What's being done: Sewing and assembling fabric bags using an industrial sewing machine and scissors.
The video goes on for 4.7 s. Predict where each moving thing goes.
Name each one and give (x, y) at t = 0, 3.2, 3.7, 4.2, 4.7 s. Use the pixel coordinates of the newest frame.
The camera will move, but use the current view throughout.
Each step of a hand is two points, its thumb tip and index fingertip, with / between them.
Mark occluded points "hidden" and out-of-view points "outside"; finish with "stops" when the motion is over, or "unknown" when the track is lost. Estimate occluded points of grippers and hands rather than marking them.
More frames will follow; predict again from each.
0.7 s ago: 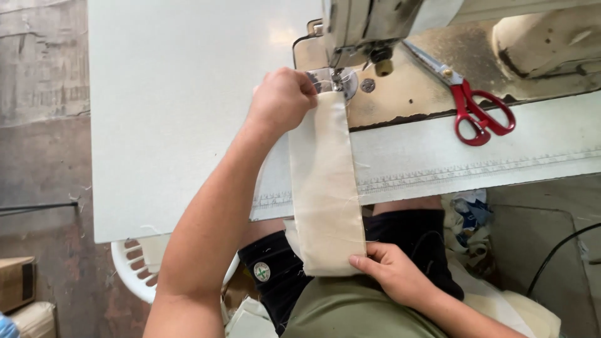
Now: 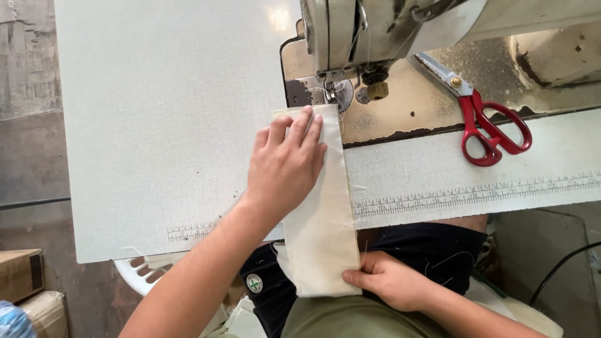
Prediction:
cream fabric strip: (319, 203) (327, 160) stops
yellow and white bag panel with green handle: hidden outside (107, 195) (112, 193) (152, 169)
left hand: (325, 144)/(319, 116) outside/(4, 172) (147, 130)/(120, 106) (87, 107)/(75, 105) (114, 69)/(64, 32)

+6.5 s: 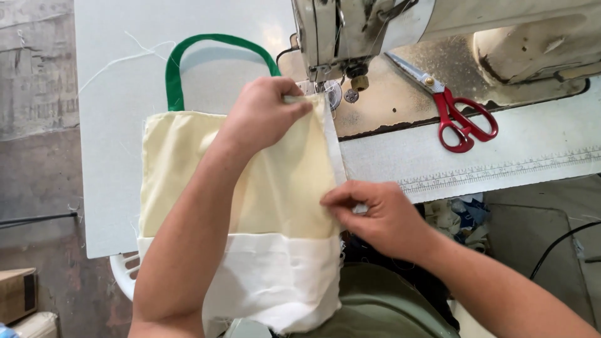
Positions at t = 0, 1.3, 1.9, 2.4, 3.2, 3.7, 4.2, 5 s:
yellow and white bag panel with green handle: (246, 211) (241, 183) (241, 181) (238, 179) (239, 189) (241, 190) (238, 196) (211, 171)
left hand: (311, 107)/(305, 99) (311, 109)/(307, 102) (323, 124)/(314, 102) (323, 123)/(313, 100) (330, 142)/(324, 111) (330, 142)/(325, 110) (328, 141)/(324, 111) (91, 133)/(92, 136)
right hand: (332, 209)/(321, 201) (348, 202)/(334, 176) (330, 151)/(327, 122) (328, 143)/(326, 115) unknown

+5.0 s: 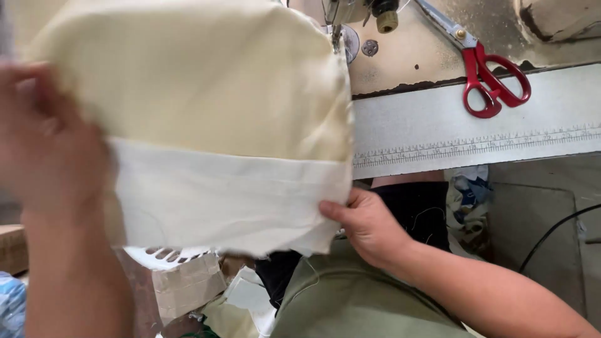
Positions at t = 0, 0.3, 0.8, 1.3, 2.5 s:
yellow and white bag panel with green handle: (207, 122) (233, 130) (230, 124) (244, 163) (235, 129)
left hand: (71, 69)/(72, 73) (300, 252)/(320, 205) (196, 222)/(229, 143) (298, 266)/(333, 232) (333, 105)/(327, 62)
right hand: (324, 209)/(317, 198) (327, 206)/(314, 200) (336, 202)/(325, 201) (355, 157)/(349, 144) (350, 144)/(340, 119)

